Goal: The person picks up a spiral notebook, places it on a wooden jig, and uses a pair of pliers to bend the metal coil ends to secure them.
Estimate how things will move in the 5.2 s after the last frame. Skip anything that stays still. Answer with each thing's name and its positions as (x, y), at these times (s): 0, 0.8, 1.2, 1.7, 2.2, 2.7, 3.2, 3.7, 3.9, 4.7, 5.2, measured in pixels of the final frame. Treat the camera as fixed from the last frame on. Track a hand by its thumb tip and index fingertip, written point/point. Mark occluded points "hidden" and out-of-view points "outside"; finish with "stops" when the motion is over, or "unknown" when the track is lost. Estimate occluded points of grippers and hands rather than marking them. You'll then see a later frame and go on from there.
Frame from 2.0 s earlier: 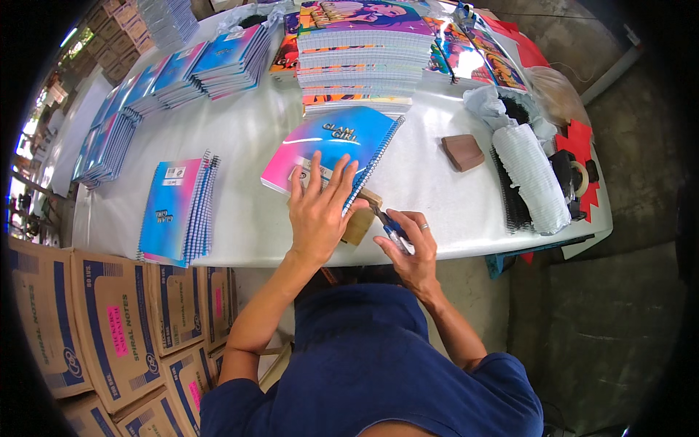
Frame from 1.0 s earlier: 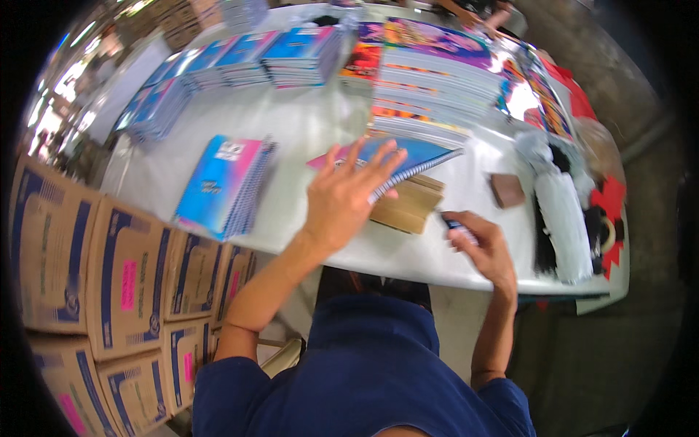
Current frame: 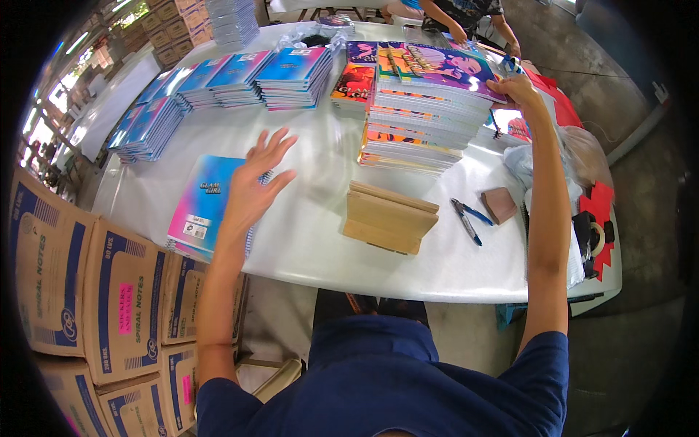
blue, pink and purple notebook: (437, 68) (400, 199) (400, 200) (400, 200) (389, 202) stops
left hand: (294, 177)/(289, 136) (370, 201)/(351, 155) (335, 189)/(304, 147) (346, 186)/(315, 141) (444, 212)/(455, 188) (446, 214)/(456, 192) (446, 215)/(457, 195) (446, 216)/(457, 195) (447, 216)/(457, 195) (446, 216)/(459, 194) (445, 223)/(462, 197)
right hand: (486, 79)/(494, 90) (433, 240)/(431, 213) (498, 212)/(500, 198) (522, 213)/(522, 209) (471, 211)/(469, 198) (463, 217)/(467, 208) (464, 215)/(467, 207) (461, 214)/(465, 207) (463, 220)/(466, 214) stops

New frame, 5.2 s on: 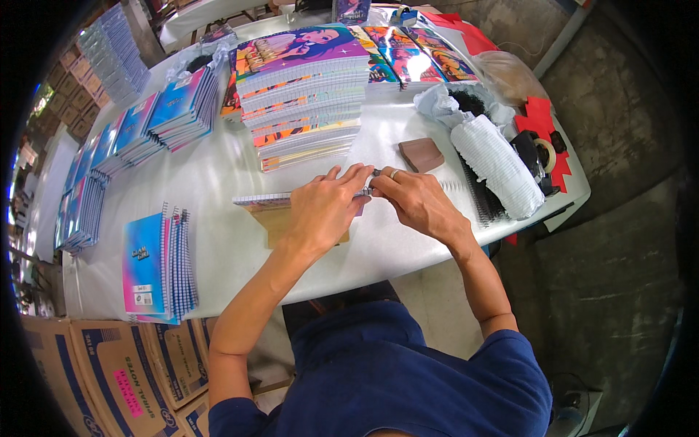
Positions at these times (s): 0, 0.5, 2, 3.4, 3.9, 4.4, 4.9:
blue, pink and purple notebook: (299, 202) (295, 200) (314, 198) (301, 199) (303, 198) (307, 196) (309, 196)
brown pad: (421, 155) (417, 152) (350, 163) (299, 166) (295, 161) (291, 160) (306, 159)
black spiral coil: (422, 187) (400, 199) (379, 183) (346, 178) (328, 180) (322, 181) (317, 179)
left hand: (362, 202)/(371, 168) (379, 216)/(386, 170) (340, 204)/(314, 129) (293, 200)/(267, 136) (278, 195)/(234, 152) (270, 191)/(238, 159) (260, 185)/(251, 162)
right hand: (379, 196)/(380, 184) (410, 169)/(416, 147) (375, 170)/(354, 173) (327, 160)/(320, 169) (316, 156)/(305, 164) (316, 145)/(306, 161) (329, 156)/(322, 156)

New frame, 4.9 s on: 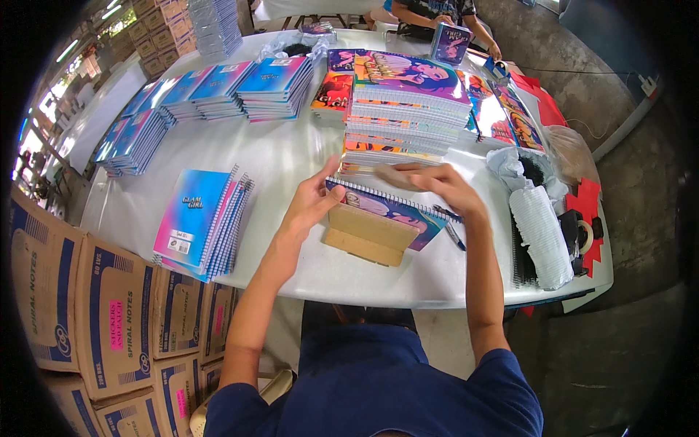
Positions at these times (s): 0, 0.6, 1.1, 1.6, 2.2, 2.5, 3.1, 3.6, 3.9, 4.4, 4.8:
blue, pink and purple notebook: (391, 210) (379, 208) (378, 205) (349, 191) (182, 161) (185, 174) (191, 216) (186, 213) stops
blue-handled pliers: (451, 226) (453, 217) (420, 274) (447, 227) (458, 220) stops
brown pad: (398, 177) (492, 220) (492, 220) (492, 220) (492, 220) (492, 220) (492, 220) (492, 220) (492, 220) hidden hidden
black spiral coil: (395, 198) (404, 229) (410, 217) (359, 180) (187, 142) (182, 196) (184, 261) hidden hidden hidden hidden
left hand: (345, 184)/(338, 160) (378, 255)/(392, 211) (392, 246)/(402, 211) (323, 207)/(322, 163) (142, 189)/(146, 146) (136, 170)/(157, 138) (179, 207)/(182, 172) (250, 149)/(251, 109) (350, 124)/(353, 79) (368, 108)/(361, 63) (352, 109)/(346, 63)
right hand: (415, 182)/(405, 179) (450, 228)/(452, 211) (410, 287)/(412, 263) (449, 234)/(440, 220) (332, 185)/(344, 140) (227, 204)/(216, 170) (432, 73)/(441, 66) (457, 83)/(476, 95) (461, 79)/(476, 90) (409, 86)/(408, 60) (390, 99)/(368, 84)

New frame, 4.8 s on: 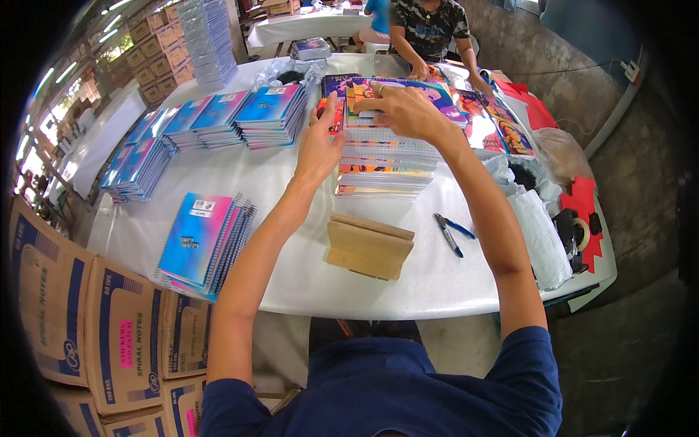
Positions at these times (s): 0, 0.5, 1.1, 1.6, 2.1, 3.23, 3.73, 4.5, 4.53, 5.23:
purple illustrated notebook: (402, 104) (398, 103) (398, 103) (398, 103) (400, 102) (395, 100) (396, 100) (396, 97) (397, 96) (416, 213)
left hand: (343, 134)/(334, 90) (340, 138)/(331, 97) (340, 141)/(334, 102) (344, 142)/(341, 103) (348, 137)/(344, 93) (351, 138)/(341, 93) (341, 140)/(336, 93) (364, 95)/(358, 83) (363, 85)/(365, 81) (361, 194)/(372, 186)
right hand: (377, 122)/(356, 109) (381, 123)/(361, 105) (382, 115)/(360, 102) (382, 114)/(360, 101) (383, 112)/(362, 98) (384, 113)/(359, 105) (386, 110)/(361, 103) (396, 88)/(390, 73) (399, 85)/(395, 71) (434, 244)/(439, 235)

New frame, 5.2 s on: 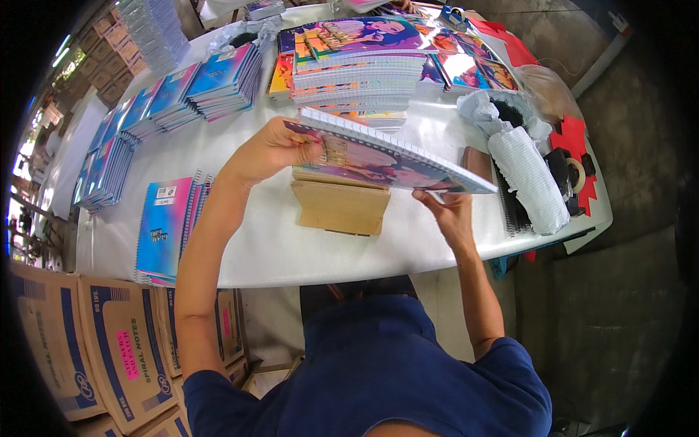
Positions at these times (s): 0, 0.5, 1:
purple illustrated notebook: (388, 158) (345, 182) (323, 188)
left hand: (317, 147)/(329, 136) (316, 198)/(284, 147) (258, 203)/(226, 180)
right hand: (413, 191)/(418, 180) (372, 209)/(392, 180) (488, 183)/(493, 165)

